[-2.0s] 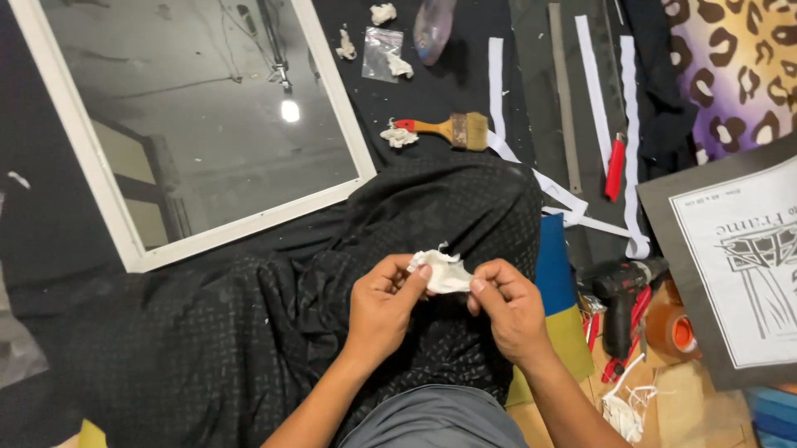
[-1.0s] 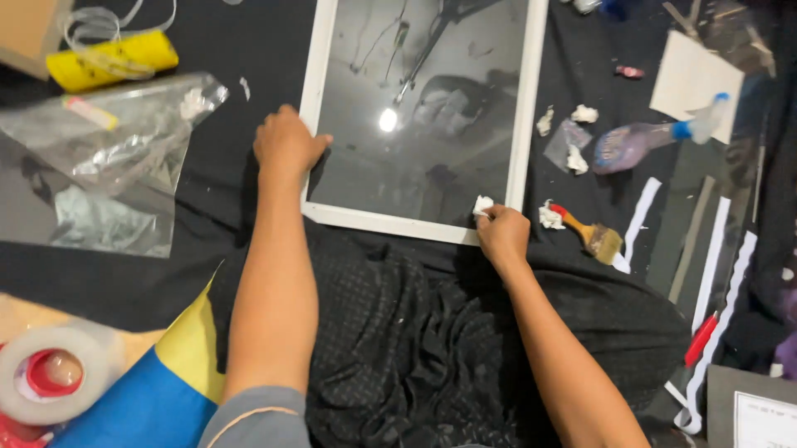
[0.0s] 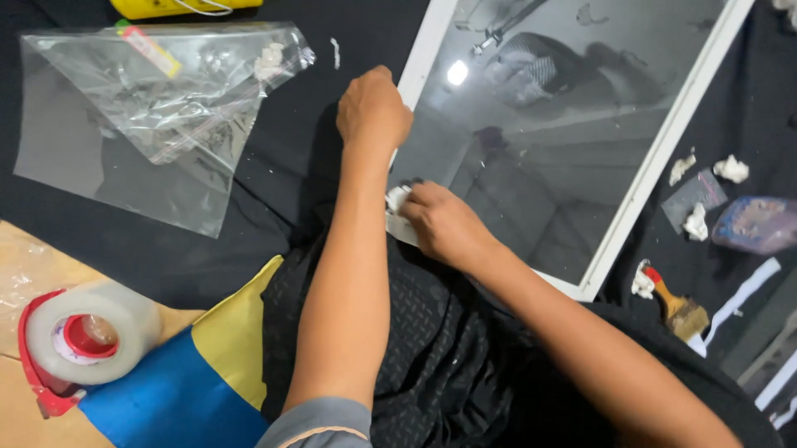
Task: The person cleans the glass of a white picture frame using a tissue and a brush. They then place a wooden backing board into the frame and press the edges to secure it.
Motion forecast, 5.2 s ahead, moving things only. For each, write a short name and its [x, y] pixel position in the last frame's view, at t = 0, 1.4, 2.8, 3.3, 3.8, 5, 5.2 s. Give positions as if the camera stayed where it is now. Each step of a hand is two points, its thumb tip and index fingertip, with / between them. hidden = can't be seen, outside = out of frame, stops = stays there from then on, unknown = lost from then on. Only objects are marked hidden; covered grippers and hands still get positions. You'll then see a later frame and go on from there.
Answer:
crumpled white tissue: [397, 198] [606, 226] [672, 97] outside hidden [678, 40] [535, 136]
left hand: [391, 114]/[391, 102] [400, 117]/[395, 99] [417, 93]/[408, 62] [430, 94]/[411, 63] [434, 82]/[415, 64] [430, 93]/[409, 72] [427, 97]/[409, 73]
right hand: [414, 214]/[402, 217] [597, 231]/[599, 233] [658, 107]/[660, 106] outside unknown

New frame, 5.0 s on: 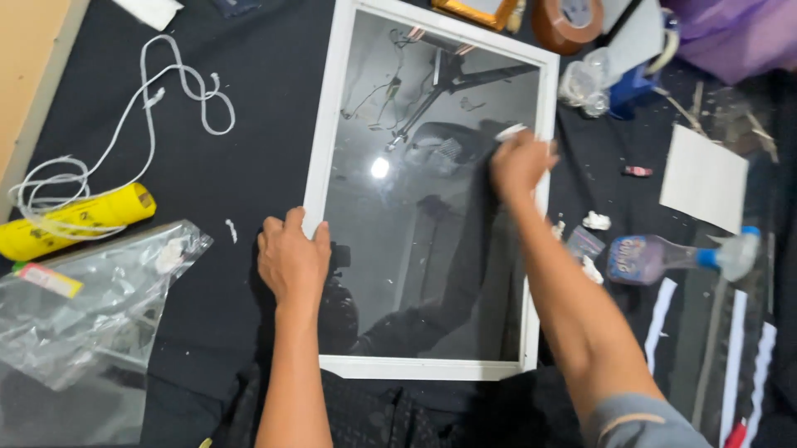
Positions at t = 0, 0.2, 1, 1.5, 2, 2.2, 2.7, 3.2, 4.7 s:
crumpled white tissue: [509, 132] [428, 232] [497, 186] [499, 204] [508, 305] [487, 288] [469, 300] [480, 362] [322, 317]
left hand: [322, 228]/[300, 215] [321, 231]/[301, 215] [317, 236]/[296, 223] [317, 236]/[300, 216] [331, 228]/[291, 202] [341, 220]/[320, 211] [467, 301]/[463, 300] [472, 363]/[464, 351] [317, 330]/[323, 335]
right hand: [506, 147]/[506, 150] [450, 238]/[445, 235] [503, 193]/[502, 193] [497, 222]/[497, 227] [516, 308]/[507, 298] [497, 291]/[489, 282] [478, 294]/[477, 288] [488, 356]/[484, 344] [538, 326]/[537, 330]

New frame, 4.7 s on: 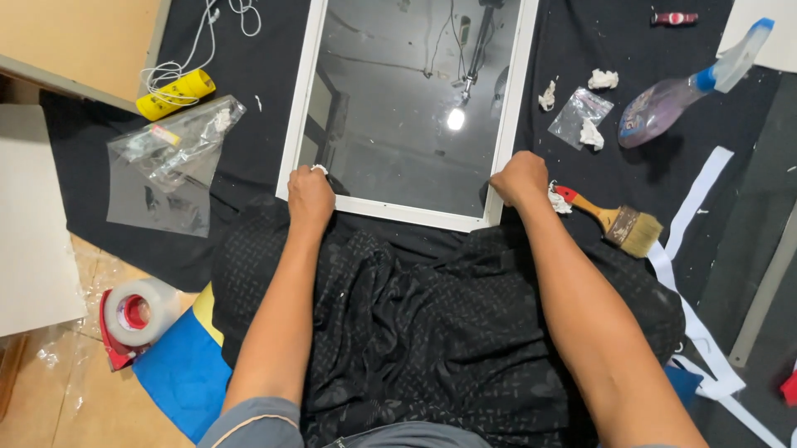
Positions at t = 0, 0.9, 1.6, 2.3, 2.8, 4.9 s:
crumpled white tissue: [319, 169] [386, 180] [388, 169] [432, 155] [377, 136] [396, 162]
left hand: [315, 179]/[320, 184] [386, 183]/[383, 178] [380, 172]/[382, 172] [435, 159]/[432, 161] [381, 139]/[378, 144] [396, 157]/[381, 136]
right hand: [508, 181]/[508, 186] [499, 178]/[508, 180] [492, 181]/[508, 181] [494, 178]/[509, 175] [494, 177]/[506, 176] [779, 382]/outside

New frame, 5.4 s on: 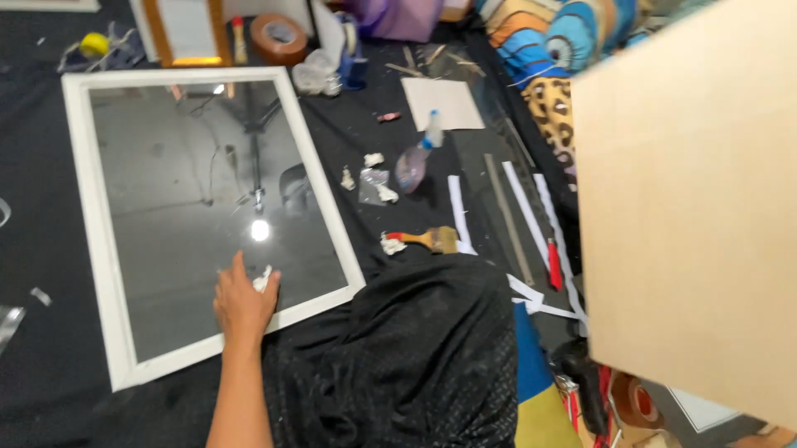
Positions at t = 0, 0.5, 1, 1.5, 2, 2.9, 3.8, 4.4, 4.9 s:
crumpled white tissue: [261, 280] [342, 281] hidden hidden hidden [330, 321] [330, 321] [330, 321] [347, 346]
wooden backing board: [525, 235] [498, 233] [462, 231] [267, 239] [235, 216] [224, 204] [224, 199] [223, 208] [218, 206]
left hand: [275, 276]/[240, 257] [350, 282]/[339, 265] [280, 351]/[313, 298] [127, 320]/[122, 285] [113, 289]/[107, 266] [118, 297]/[109, 296] [118, 299]/[115, 292] [136, 305]/[83, 293] [116, 297]/[69, 292]

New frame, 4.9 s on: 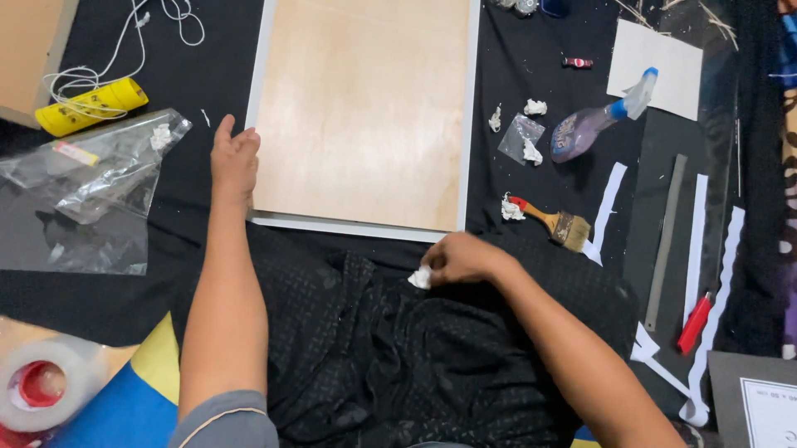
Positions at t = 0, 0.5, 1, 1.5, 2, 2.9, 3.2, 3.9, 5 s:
crumpled white tissue: [421, 277] [406, 268] stops
wooden backing board: [364, 90] [363, 104] [368, 99] [374, 85] [369, 90] [367, 107] [362, 107] [358, 90] [368, 81]
left hand: [256, 137]/[226, 117] [262, 169]/[247, 158] [276, 179]/[254, 159] [300, 221]/[257, 164] [294, 219]/[256, 164] [264, 216]/[246, 182] [259, 208]/[246, 184] [259, 184]/[244, 191] [266, 162]/[255, 160]
right hand: [429, 271]/[428, 262] [454, 226]/[458, 216] [447, 215]/[454, 202] [451, 231]/[468, 203] [451, 229]/[468, 203] [449, 229]/[467, 203] [447, 228]/[465, 200] [339, 206]/[328, 221] [457, 189]/[468, 175]

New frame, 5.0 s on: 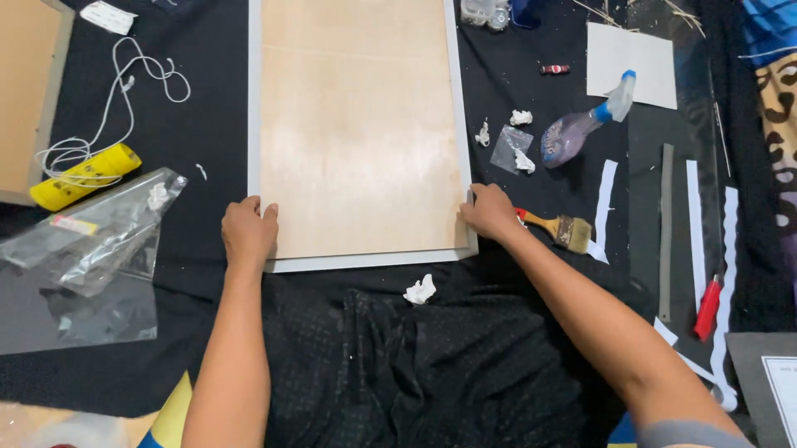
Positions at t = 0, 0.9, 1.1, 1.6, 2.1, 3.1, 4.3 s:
white picture frame with glass: [357, 118] [357, 118] [359, 119] [366, 113] [375, 112] [381, 121] [365, 122]
wooden backing board: [359, 115] [317, 130] [302, 133] [280, 139] [271, 138] [274, 131] [297, 121]
left hand: [269, 206]/[257, 206] [202, 191]/[194, 183] [217, 191]/[207, 180] [255, 184]/[241, 179] [264, 154]/[254, 153] [245, 98]/[238, 94] [219, 107]/[209, 95]
right hand: [460, 206]/[468, 190] [256, 221]/[295, 176] [228, 231]/[264, 171] [210, 235]/[258, 172] [202, 237]/[255, 172] [215, 219]/[253, 160] [228, 221]/[255, 164]

